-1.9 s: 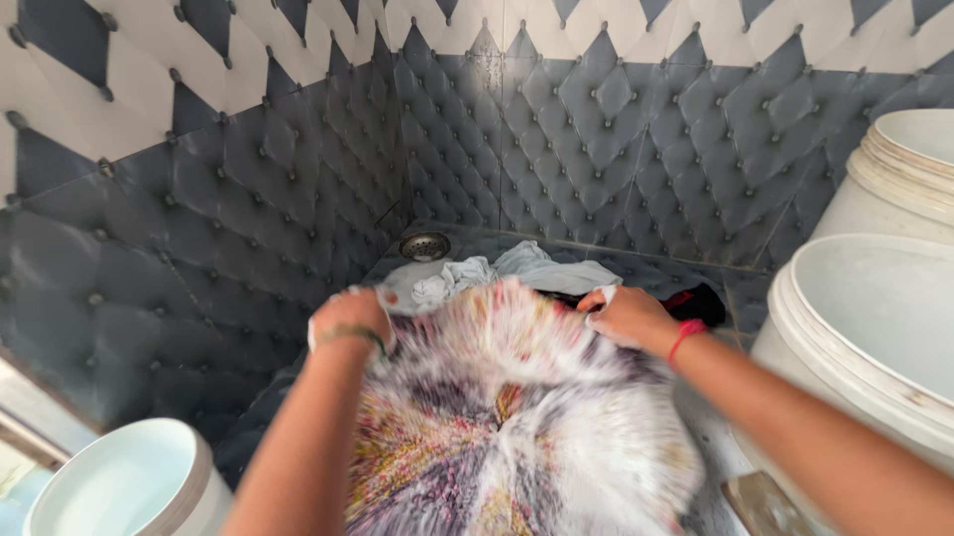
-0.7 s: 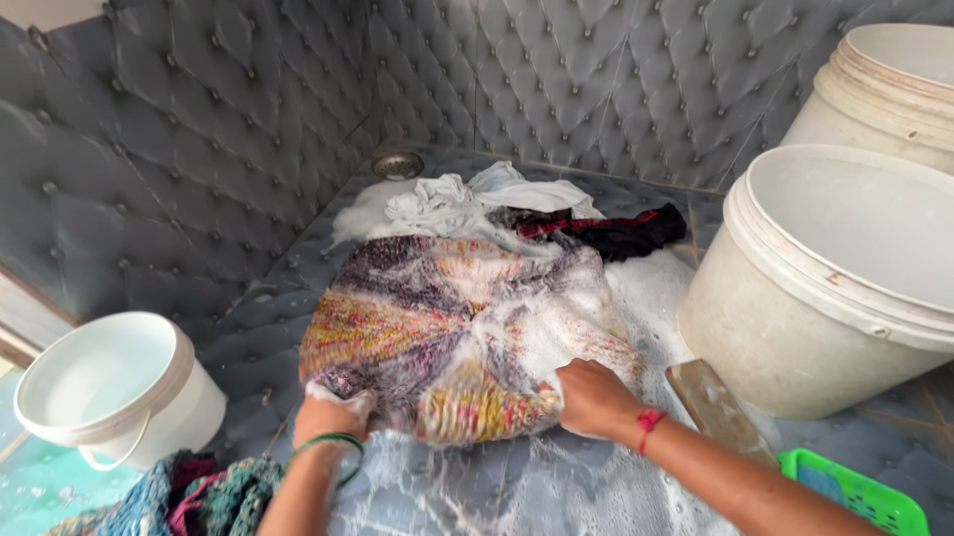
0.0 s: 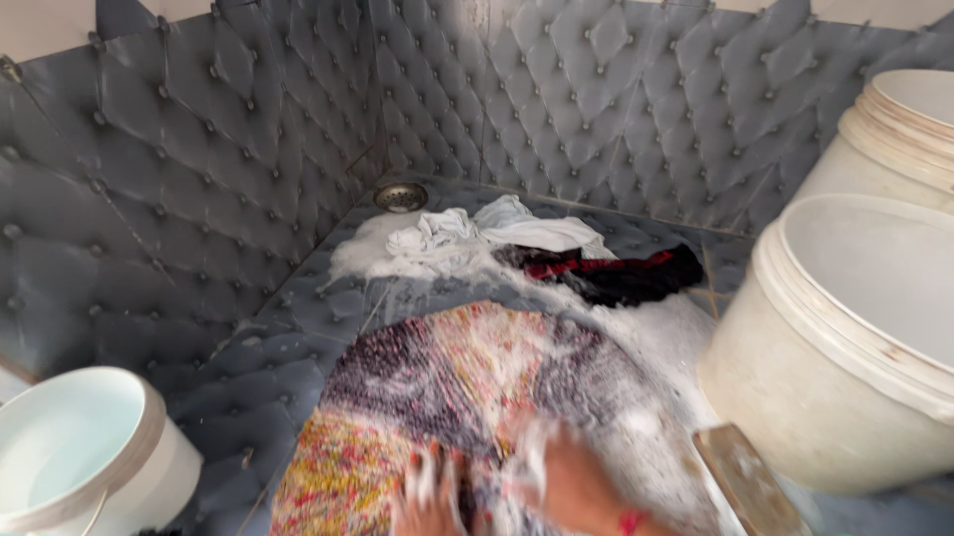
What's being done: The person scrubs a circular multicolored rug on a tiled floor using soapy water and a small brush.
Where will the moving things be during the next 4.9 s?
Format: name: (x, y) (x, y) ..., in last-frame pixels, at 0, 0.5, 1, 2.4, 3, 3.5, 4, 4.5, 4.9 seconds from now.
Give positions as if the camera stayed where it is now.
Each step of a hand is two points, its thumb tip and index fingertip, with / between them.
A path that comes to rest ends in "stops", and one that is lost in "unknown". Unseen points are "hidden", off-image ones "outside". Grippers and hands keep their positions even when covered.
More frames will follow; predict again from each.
small wooden scrub brush: (748, 482) (748, 482) (748, 482) (556, 411) (508, 484) (541, 474) (561, 494) (591, 499) (639, 490)
left hand: (488, 494)/(451, 432) (491, 509)/(462, 441) (489, 528)/(458, 468) (455, 489)/(449, 431) (428, 530)/(425, 463) (431, 531)/(429, 471) outside/(426, 496) outside/(430, 495) outside/(430, 493)
right hand: (516, 486)/(512, 431) (568, 395)/(589, 349) (567, 535)/(570, 472) (546, 436)/(590, 405) (490, 504)/(495, 454) (526, 501)/(545, 463) (541, 518)/(553, 474) (565, 527)/(594, 502) (606, 507)/(629, 467)

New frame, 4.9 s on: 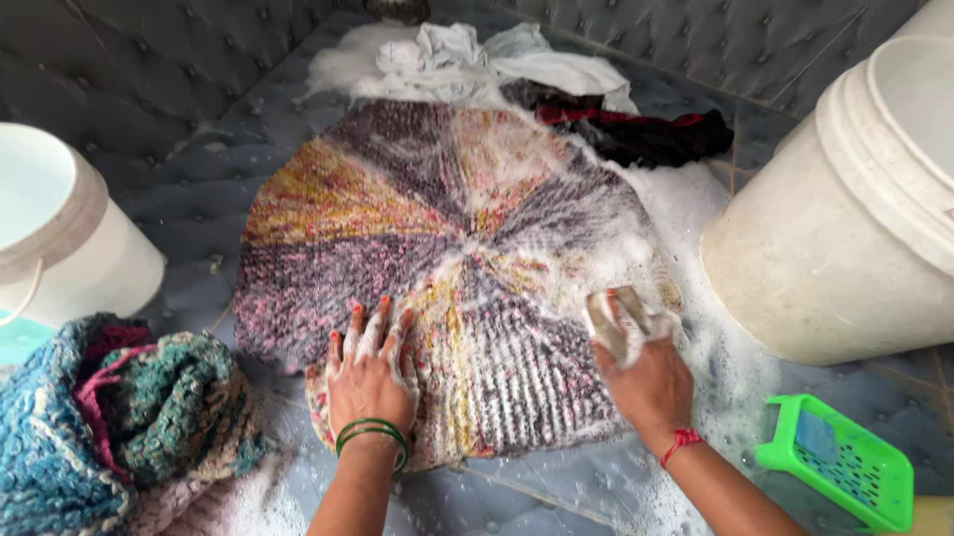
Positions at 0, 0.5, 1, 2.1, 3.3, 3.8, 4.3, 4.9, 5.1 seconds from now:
round multicolored knitted rug: (468, 244) (468, 244) (468, 244) (468, 244) (468, 244) (468, 244) (470, 250) (457, 262) (457, 262)
small wooden scrub brush: (620, 325) (616, 324) (627, 318) (567, 341) (576, 255) (506, 256) (565, 283) (536, 330) (638, 294)
left hand: (400, 352)/(407, 308) (389, 369)/(402, 310) (396, 355)/(404, 311) (422, 373)/(431, 318) (428, 369)/(422, 322) (418, 362)/(415, 320) (359, 352)/(359, 308) (441, 363)/(439, 320) (437, 360)/(433, 319)
right hand: (583, 337)/(614, 307) (588, 338)/(620, 320) (601, 341)/(616, 306) (545, 363)/(558, 319) (562, 286)/(571, 257) (499, 291)/(500, 246) (545, 325)/(584, 307) (529, 359)/(528, 312) (605, 321)/(625, 293)

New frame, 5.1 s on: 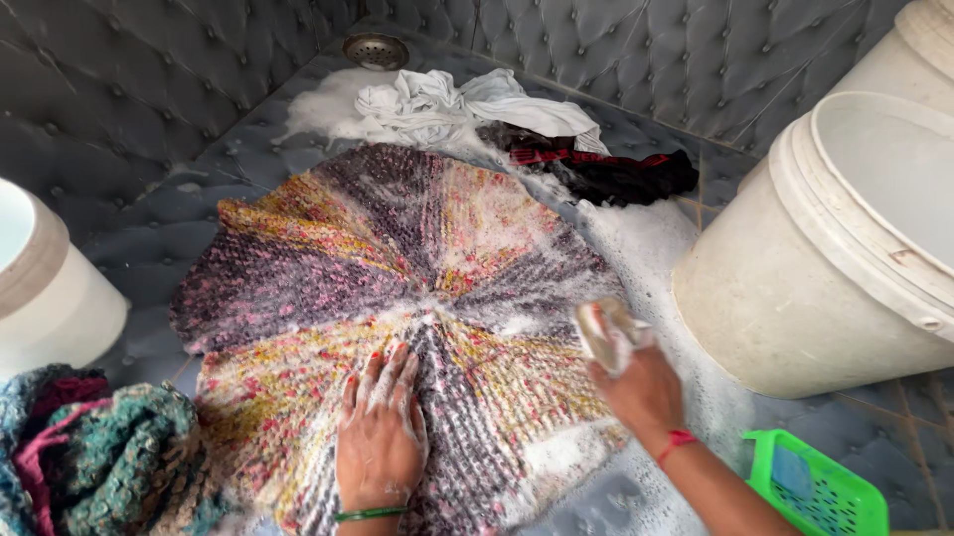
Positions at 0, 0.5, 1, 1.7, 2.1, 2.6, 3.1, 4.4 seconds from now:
small wooden scrub brush: (610, 335) (599, 366) (542, 368) (599, 323) (486, 341) (560, 314) (593, 329) (418, 322)
left hand: (411, 398)/(408, 356) (407, 396)/(407, 355) (403, 395)/(408, 351) (405, 397)/(409, 357) (409, 401)/(411, 357) (408, 390)/(415, 342) (486, 406)/(499, 359) (435, 408)/(404, 350)
right hand: (580, 358)/(599, 329) (567, 392)/(587, 372) (532, 402)/(537, 359) (578, 334)/(612, 323) (474, 361)/(478, 320) (552, 346)/(593, 327) (580, 356)/(594, 299) (421, 358)/(443, 325)

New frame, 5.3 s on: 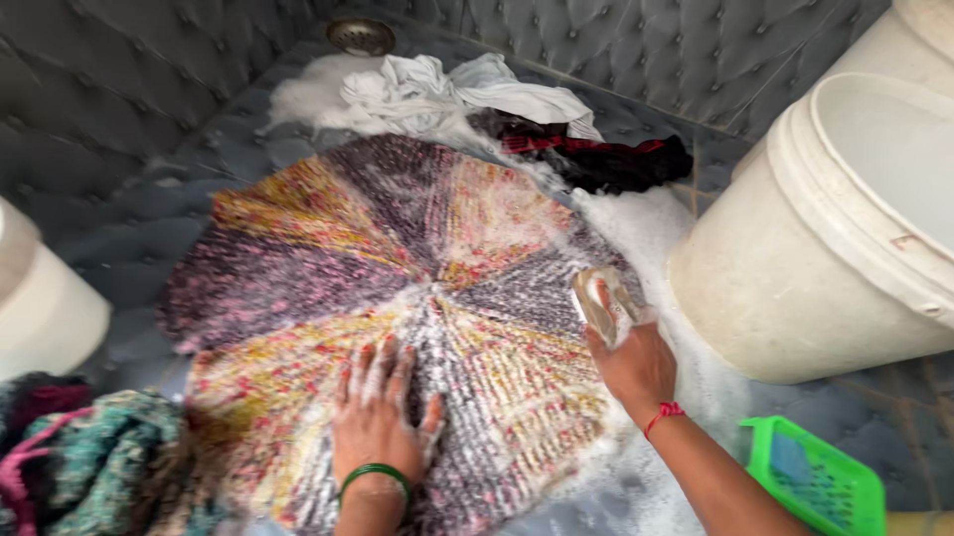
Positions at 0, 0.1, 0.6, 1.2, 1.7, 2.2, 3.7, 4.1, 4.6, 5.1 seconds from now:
small wooden scrub brush: (602, 305) (580, 310) (616, 329) (613, 333) (637, 339) (433, 310) (428, 447) (426, 372) (429, 348) (439, 273)
left hand: (435, 396)/(402, 342) (434, 398)/(403, 346) (432, 402)/(400, 348) (433, 396)/(399, 343) (440, 402)/(409, 346) (374, 347)/(384, 320) (345, 361)/(364, 331) (339, 371)/(365, 333) (331, 374)/(362, 333) (418, 360)/(393, 311)
right hand: (577, 327)/(605, 306) (557, 334)/(579, 311) (590, 350)/(624, 335) (589, 353)/(617, 335) (611, 359)/(650, 347) (440, 346)/(437, 278) (441, 490)/(433, 403) (419, 411)/(418, 349) (424, 385)/(420, 318) (421, 301)/(440, 240)

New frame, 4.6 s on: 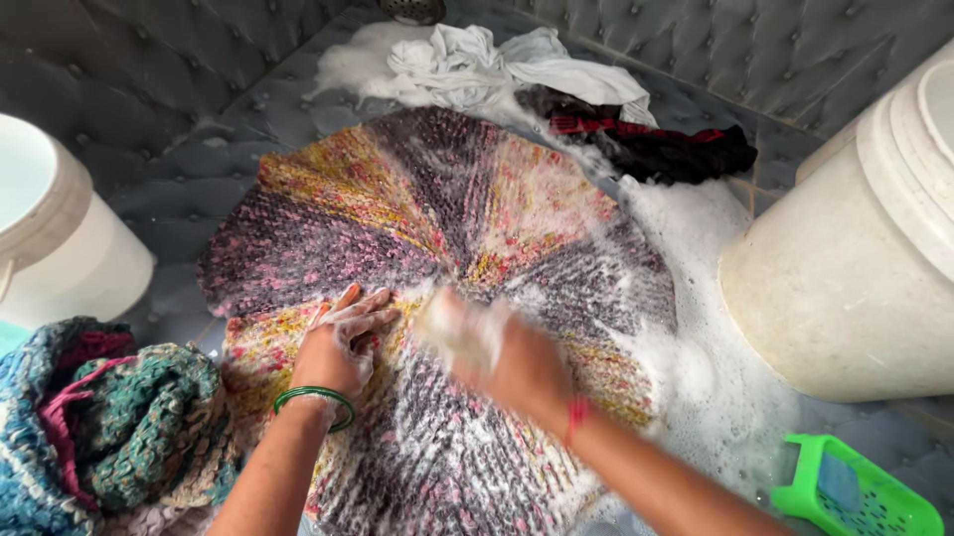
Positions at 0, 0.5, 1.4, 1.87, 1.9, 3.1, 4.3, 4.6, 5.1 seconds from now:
round multicolored knitted rug: (455, 284) (455, 284) (447, 296) (472, 288) (472, 288) (472, 288) (483, 233) (468, 292) (468, 292)
small wooden scrub brush: (462, 331) (477, 257) (621, 352) (523, 279) (536, 278) (593, 310) (615, 353) (619, 344) (553, 284)
left hand: (366, 348)/(398, 310) (451, 341)/(430, 292) (429, 375)/(407, 339) (487, 355)/(480, 307) (488, 357)/(481, 305) (474, 349)/(481, 313) (476, 241)/(460, 187) (506, 314)/(501, 269) (484, 350)/(471, 330)
right hand: (455, 366)/(455, 300) (458, 283)/(480, 224) (596, 378)/(652, 370) (508, 311)/(526, 275) (517, 309)/(532, 274) (567, 331)/(591, 296) (582, 382)/(652, 375) (588, 365)/(648, 366) (533, 313)/(566, 252)

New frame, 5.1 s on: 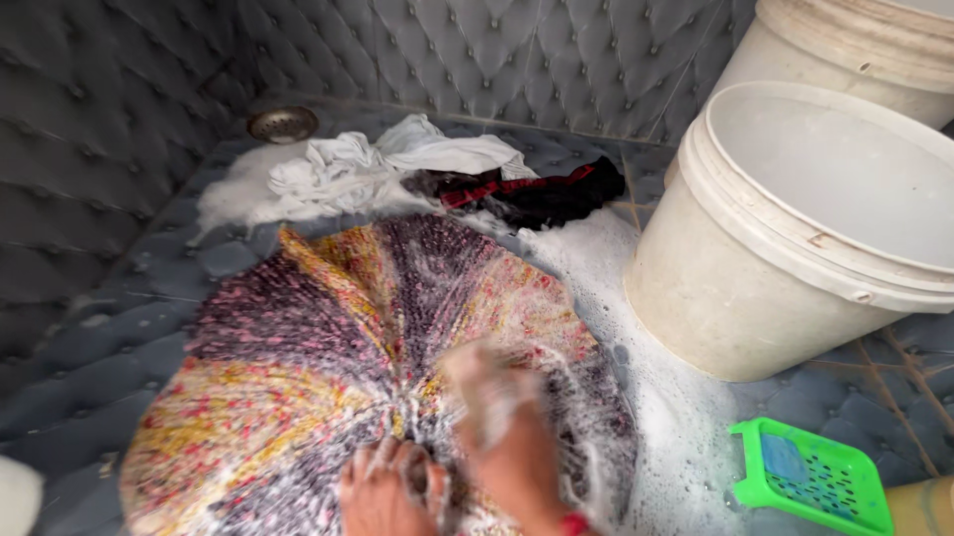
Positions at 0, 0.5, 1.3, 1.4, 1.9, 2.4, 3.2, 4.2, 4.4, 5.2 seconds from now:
round multicolored knitted rug: (402, 395) (402, 395) (402, 395) (402, 395) (402, 395) (402, 395) (402, 395) (402, 395) (402, 395) (400, 487)
small wooden scrub brush: (481, 389) (531, 360) (507, 385) (570, 363) (550, 374) (549, 415) (588, 409) (588, 358) (582, 359) (453, 461)
left hand: (436, 469)/(419, 450) (444, 464)/(426, 458) (440, 471)/(423, 468) (437, 475)/(418, 463) (446, 476)/(424, 463) (445, 478)/(425, 462) (436, 466)/(418, 455) (441, 474)/(419, 452) (440, 474)/(425, 464) (449, 522)/(425, 484)
right hand: (471, 423)/(484, 356) (511, 380)/(525, 344) (497, 417)/(499, 371) (553, 389)/(567, 353) (535, 399)/(542, 359) (531, 437)/(546, 388) (560, 428)/(591, 402) (570, 387)/(599, 362) (572, 390)/(617, 367) (447, 492)/(464, 427)

